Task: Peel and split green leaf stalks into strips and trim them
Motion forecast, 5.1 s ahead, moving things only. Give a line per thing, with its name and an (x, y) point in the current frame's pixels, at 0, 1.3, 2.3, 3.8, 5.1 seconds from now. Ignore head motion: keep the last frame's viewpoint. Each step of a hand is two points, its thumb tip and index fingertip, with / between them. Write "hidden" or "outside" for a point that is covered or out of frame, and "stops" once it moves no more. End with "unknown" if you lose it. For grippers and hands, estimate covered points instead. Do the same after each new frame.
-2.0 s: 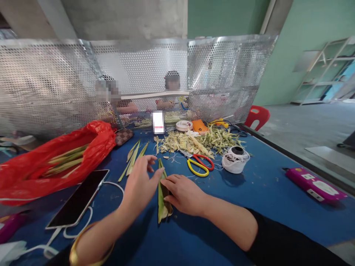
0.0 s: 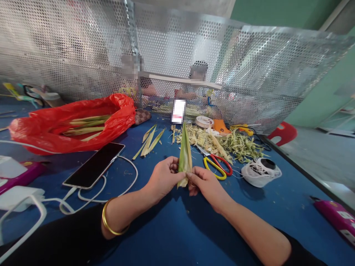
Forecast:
green leaf stalk: (185, 157) (191, 162) (177, 154) (165, 162) (159, 159)
narrow pale leaf strip: hidden hidden (204, 165) (173, 195) (178, 165)
left hand: (188, 174)/(185, 166) (188, 172)/(189, 168) (178, 159)/(175, 164) (177, 148)/(176, 152) (174, 148)/(175, 152)
right hand: (185, 171)/(190, 181) (183, 183)/(191, 191) (210, 175)/(216, 187) (167, 239)/(180, 240) (182, 180)/(186, 191)

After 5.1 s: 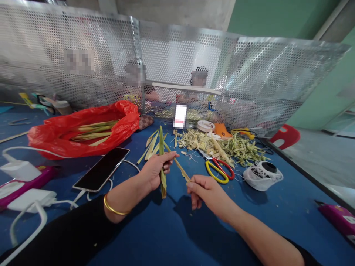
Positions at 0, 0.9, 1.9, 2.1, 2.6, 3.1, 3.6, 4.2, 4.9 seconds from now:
green leaf stalk: (163, 163) (169, 178) (170, 173) (176, 169) (191, 167) (190, 171) (192, 161) (196, 159) (188, 166)
narrow pale leaf strip: (181, 168) (217, 148) hidden hidden hidden hidden hidden hidden hidden
left hand: (177, 152)/(178, 156) (176, 160)/(177, 160) (178, 156)/(179, 159) (187, 162)/(185, 164) (187, 173)/(188, 157) (190, 184)/(192, 183) (189, 181)/(189, 182) (186, 170)/(186, 166) (192, 177)/(190, 174)
right hand: (185, 182)/(189, 193) (215, 154)/(213, 158) (176, 165)/(180, 168) (175, 176)/(180, 179) (192, 170)/(196, 176) (189, 173)/(197, 178) (193, 170)/(200, 176) (196, 169)/(197, 173) (189, 177)/(195, 181)

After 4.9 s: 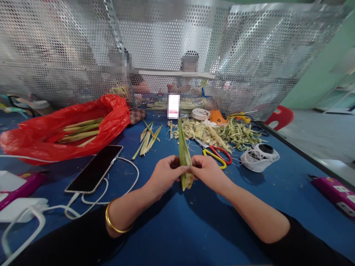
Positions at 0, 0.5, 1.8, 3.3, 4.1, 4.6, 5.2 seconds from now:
green leaf stalk: (184, 157) (180, 157) (181, 157) (175, 150) (179, 164) (184, 170) (171, 181)
yellow-green leaf strip: hidden hidden hidden (187, 164) (191, 176) (191, 178) (197, 194)
right hand: (186, 167)/(193, 171) (183, 165)/(189, 168) (184, 166)/(188, 171) (184, 169)/(188, 172) (184, 167)/(189, 173) (187, 160)/(194, 167) (183, 169)/(191, 176)

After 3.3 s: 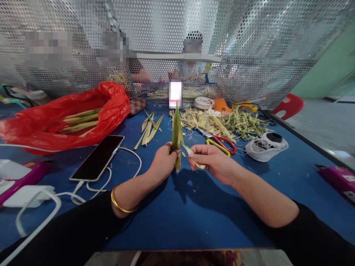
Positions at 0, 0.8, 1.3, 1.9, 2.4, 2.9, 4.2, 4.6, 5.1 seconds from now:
green leaf stalk: (177, 139) (181, 153) (187, 159) (174, 170) (178, 178) (170, 180) (189, 171) (188, 168) (192, 183)
yellow-green leaf strip: (190, 153) (194, 165) (194, 167) (201, 183) (200, 181) (208, 180) (206, 163) stops
right hand: (187, 158)/(191, 161) (186, 156)/(192, 162) (189, 149)/(197, 157) (186, 158)/(194, 165) (188, 149)/(195, 159) (191, 150)/(197, 160) (185, 159)/(191, 166) (187, 154)/(189, 160) (195, 144)/(196, 148)

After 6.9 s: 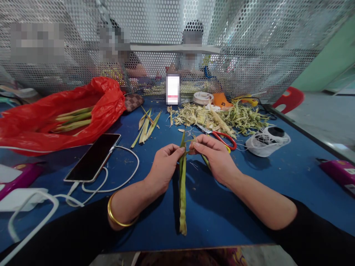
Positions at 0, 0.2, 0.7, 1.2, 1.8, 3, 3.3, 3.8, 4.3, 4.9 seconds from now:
green leaf stalk: (183, 183) (183, 183) (182, 182) (185, 181) (189, 180) (185, 176) (189, 176) (185, 173) (187, 173) (188, 174)
left hand: (188, 148)/(182, 155) (187, 147)/(182, 155) (186, 146)/(182, 154) (188, 147)/(185, 153) (186, 147)/(183, 153) (182, 145)/(180, 151) (181, 145)/(178, 152) (180, 143)/(177, 150) (179, 142)/(176, 149) (177, 142)/(175, 149)
right hand: (193, 144)/(193, 148) (192, 145)/(191, 147) (190, 143)/(191, 143) (184, 152)/(188, 158) (187, 152)/(188, 158) (183, 158)/(186, 161) (186, 157)/(188, 163) (183, 161)/(187, 167) (186, 158)/(187, 165) (186, 158)/(188, 164)

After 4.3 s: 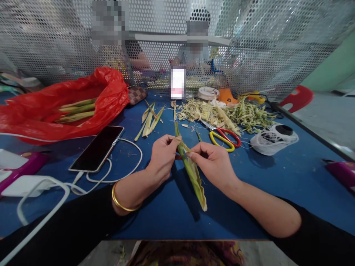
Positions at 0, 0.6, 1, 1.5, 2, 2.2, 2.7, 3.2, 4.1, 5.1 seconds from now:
green leaf stalk: (191, 168) (192, 168) (185, 164) (189, 151) (189, 149) (189, 149) (183, 146) (182, 142) (173, 137) (188, 142)
curled pale leaf strip: hidden hidden hidden hidden hidden hidden hidden (189, 146) (213, 144) hidden
left hand: (184, 136)/(180, 144) (181, 136)/(178, 143) (179, 135)/(176, 141) (188, 135)/(184, 142) (192, 143)/(190, 147) (191, 142)/(189, 147) (187, 141)/(186, 145) (188, 139)/(184, 145) (179, 134)/(176, 139) (191, 138)/(187, 142)
right hand: (190, 153)/(191, 159) (190, 152)/(192, 158) (181, 161)/(188, 159) (191, 150)/(193, 157) (195, 147)/(194, 152) (195, 147)/(195, 153) (189, 151)/(191, 154) (192, 149)/(193, 154) (209, 138)/(210, 144) (190, 151)/(188, 152)

